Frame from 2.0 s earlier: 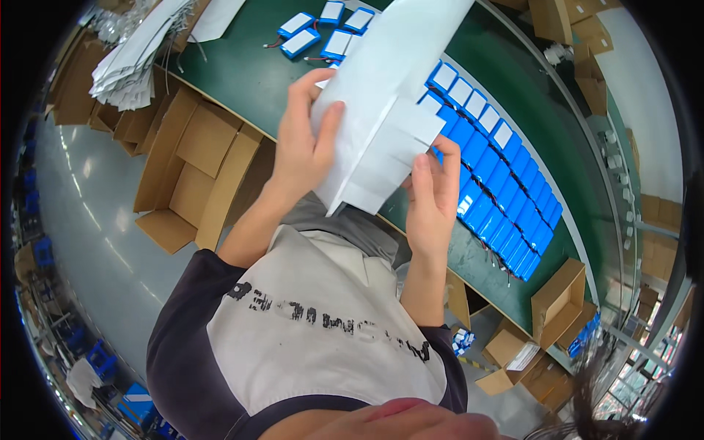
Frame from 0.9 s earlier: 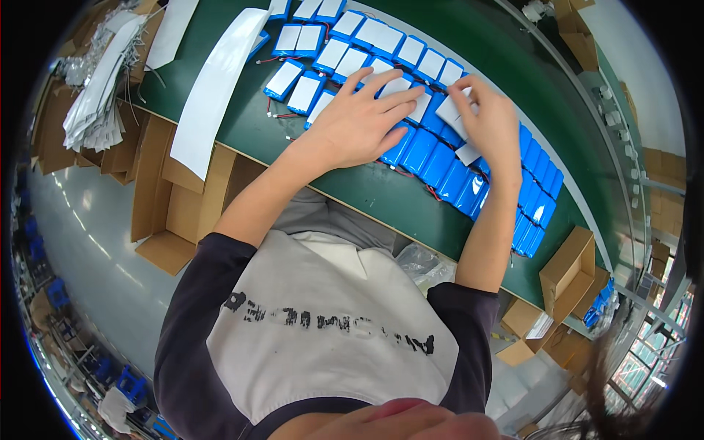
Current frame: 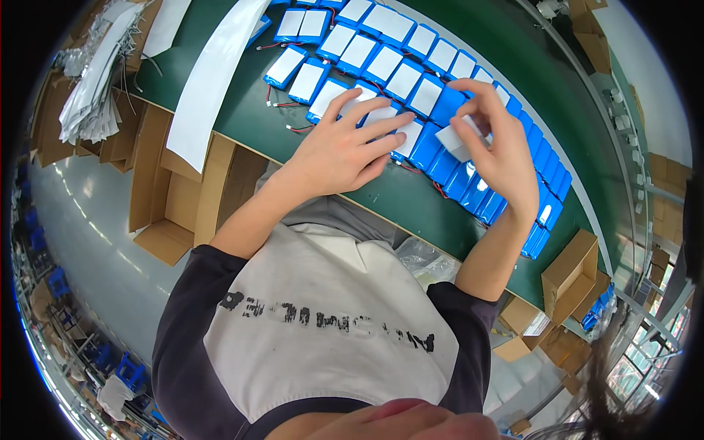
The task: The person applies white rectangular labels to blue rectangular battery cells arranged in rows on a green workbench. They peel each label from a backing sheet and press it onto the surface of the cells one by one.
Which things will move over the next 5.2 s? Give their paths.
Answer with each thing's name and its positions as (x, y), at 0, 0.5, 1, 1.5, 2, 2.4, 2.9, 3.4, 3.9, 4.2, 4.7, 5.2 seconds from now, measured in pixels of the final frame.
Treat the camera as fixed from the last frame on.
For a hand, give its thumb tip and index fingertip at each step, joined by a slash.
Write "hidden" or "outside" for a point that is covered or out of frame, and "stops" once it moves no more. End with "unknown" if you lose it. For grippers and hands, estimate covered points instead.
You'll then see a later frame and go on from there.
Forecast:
white label backing sheet: (211, 82) (211, 82) (211, 82) (211, 82) (211, 82) (211, 82) (211, 82) (211, 82) (211, 82) (211, 75) (110, 58) (98, 68)
white label backing sheet: (167, 24) (167, 24) (167, 24) (167, 24) (167, 24) (167, 24) (167, 24) (167, 24) (167, 24) (167, 24) (167, 24) outside
white adhesive labels: (459, 139) (474, 120) (453, 117) (484, 149) (489, 130) (480, 146) (531, 134) (471, 118) (466, 122) stops
left hand: (379, 155)/(407, 137) (390, 163)/(416, 151) (420, 159)/(440, 128) (443, 148)/(452, 118) (437, 144)/(458, 128) (437, 142)/(464, 134) (444, 148)/(467, 140) (440, 139)/(461, 128) (291, 108)/(284, 69) (191, 131)/(196, 102) (83, 87)/(88, 75) (199, 8)/(175, 8)
right hand: (456, 121)/(454, 89) (451, 113)/(456, 81) (456, 102)/(449, 65) (496, 121)/(503, 122) (497, 118)/(499, 111) (479, 134)/(481, 127) (547, 123)/(556, 116) (474, 106)/(475, 101) (476, 105)/(480, 99) (477, 100)/(479, 96) stops

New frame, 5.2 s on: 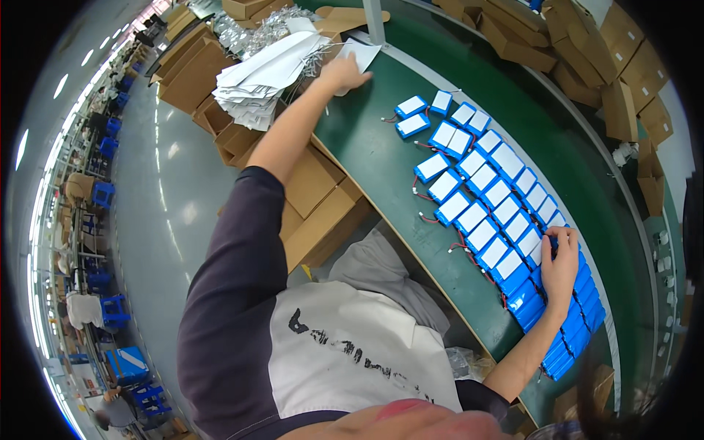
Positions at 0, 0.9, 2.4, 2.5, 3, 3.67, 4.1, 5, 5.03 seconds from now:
white label backing sheet: (359, 56) (297, 58) (309, 56) (309, 56) (299, 57) (296, 56) (297, 53) (286, 58) (286, 58)
left hand: (369, 74)/(348, 60) (302, 54)/(302, 55) (362, 14)/(359, 10) (326, 22)/(324, 18) (296, 55)/(298, 51) (293, 42)/(293, 38) (294, 39)/(295, 32) (378, 46)/(383, 43) (386, 49)/(389, 46)

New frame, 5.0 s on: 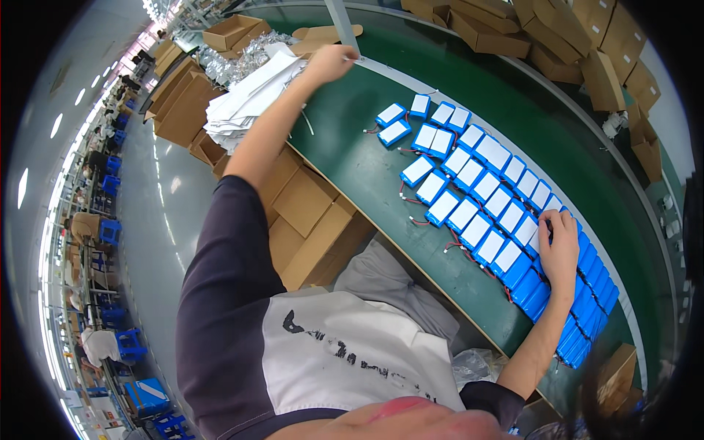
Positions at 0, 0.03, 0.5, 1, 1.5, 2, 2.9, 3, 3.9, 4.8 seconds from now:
long white label sheet: hidden hidden hidden hidden hidden hidden hidden hidden (568, 216) (513, 244)
left hand: (351, 61)/(355, 57) (358, 63)/(362, 59) (376, 61)/(376, 60) (377, 68)/(379, 66) (297, 51)/(295, 49) (288, 68)/(288, 65) unknown
right hand: (545, 222)/(545, 220) (545, 222)/(545, 220) (544, 224)/(544, 222) (542, 222)/(543, 220) (542, 223)/(542, 220) (543, 221)/(543, 220) (532, 219)/(534, 215) (543, 218)/(546, 214) (575, 220)/(586, 198) (545, 210)/(530, 202)

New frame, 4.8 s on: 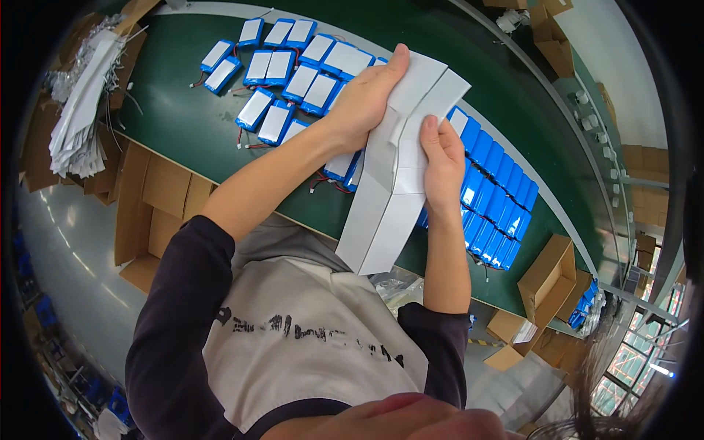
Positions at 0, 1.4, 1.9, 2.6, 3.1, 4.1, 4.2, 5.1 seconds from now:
long white label sheet: (394, 165) (351, 163) (300, 170) (213, 139) stops
white adhesive labels: hidden (398, 129) (406, 211) (422, 203) (466, 176) (446, 198) (438, 210) (439, 203)
left hand: (402, 50)/(425, 74) (399, 76)/(386, 47) (274, 77)/(258, 43) (358, 192)/(375, 173) (387, 208)/(407, 190) (414, 190)/(428, 171) (407, 178)/(423, 167) (398, 209)/(419, 208)
right hand: (429, 116)/(408, 108) (453, 170)/(423, 108) (441, 209)/(438, 168) (420, 181)/(421, 177) (479, 168)/(489, 141) (461, 201)/(464, 172) (455, 209)/(451, 184) (444, 177)/(427, 165)

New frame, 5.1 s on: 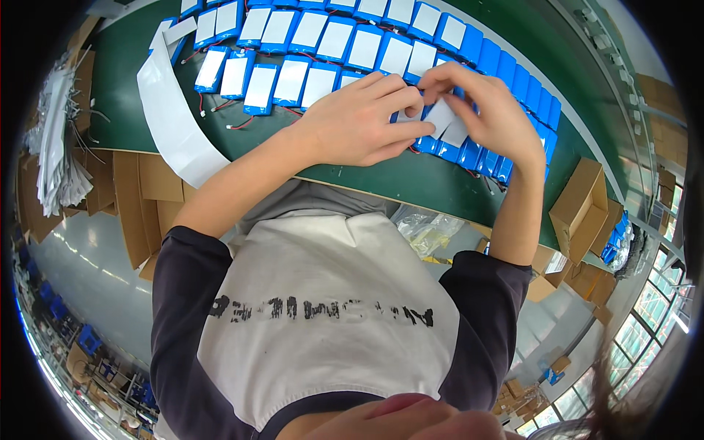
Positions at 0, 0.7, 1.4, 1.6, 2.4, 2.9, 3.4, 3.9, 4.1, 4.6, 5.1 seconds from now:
long white label sheet: (173, 115) (173, 115) (173, 115) (173, 115) (172, 111) (279, 115) (302, 165) (337, 125) (341, 98) (265, 120) (274, 113)
white adhesive labels: (449, 125) (459, 137) (455, 145) (451, 139) stops
left hand: (402, 139)/(427, 134) (402, 140)/(430, 136) (402, 147)/(446, 149) (405, 151)/(447, 148) (387, 220)/(385, 204) (291, 183)/(252, 134) (267, 176)/(268, 139) (285, 144)/(311, 144) (282, 149)/(308, 140) (251, 153)/(261, 165) (266, 138)/(252, 105)
right hand: (451, 95)/(427, 82) (444, 107)/(427, 86) (460, 131)/(445, 115) (461, 122)/(457, 113) (171, 77)/(171, 30) (270, 173)/(302, 66) (355, 128)/(389, 86) (343, 148)/(352, 117) (368, 107)/(374, 96) (346, 142)/(396, 92) (295, 180)/(295, 151)

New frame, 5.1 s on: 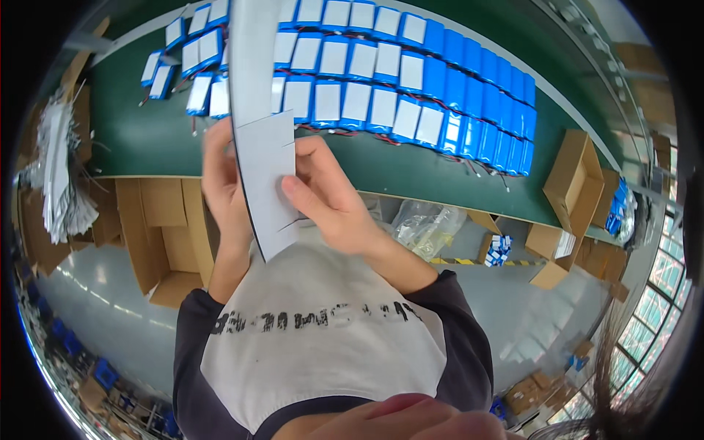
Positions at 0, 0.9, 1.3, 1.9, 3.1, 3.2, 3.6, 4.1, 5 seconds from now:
long white label sheet: (259, 126) (378, 212) (379, 208) stops
white adhesive labels: (275, 187) (541, 109) (538, 107) (552, 134) (544, 137) (552, 140) (538, 169) (534, 169) (529, 158)
left hand: (255, 151)/(239, 122) (346, 179)/(362, 170) (344, 173)/(357, 166) stops
right hand: (281, 181)/(279, 156) (540, 85)/(538, 85) (526, 85)/(534, 75) (550, 125)/(552, 113) (531, 123)/(534, 109) (543, 130)/(545, 112) (547, 171)/(555, 148) (540, 164)/(546, 144) (539, 164)/(539, 157)

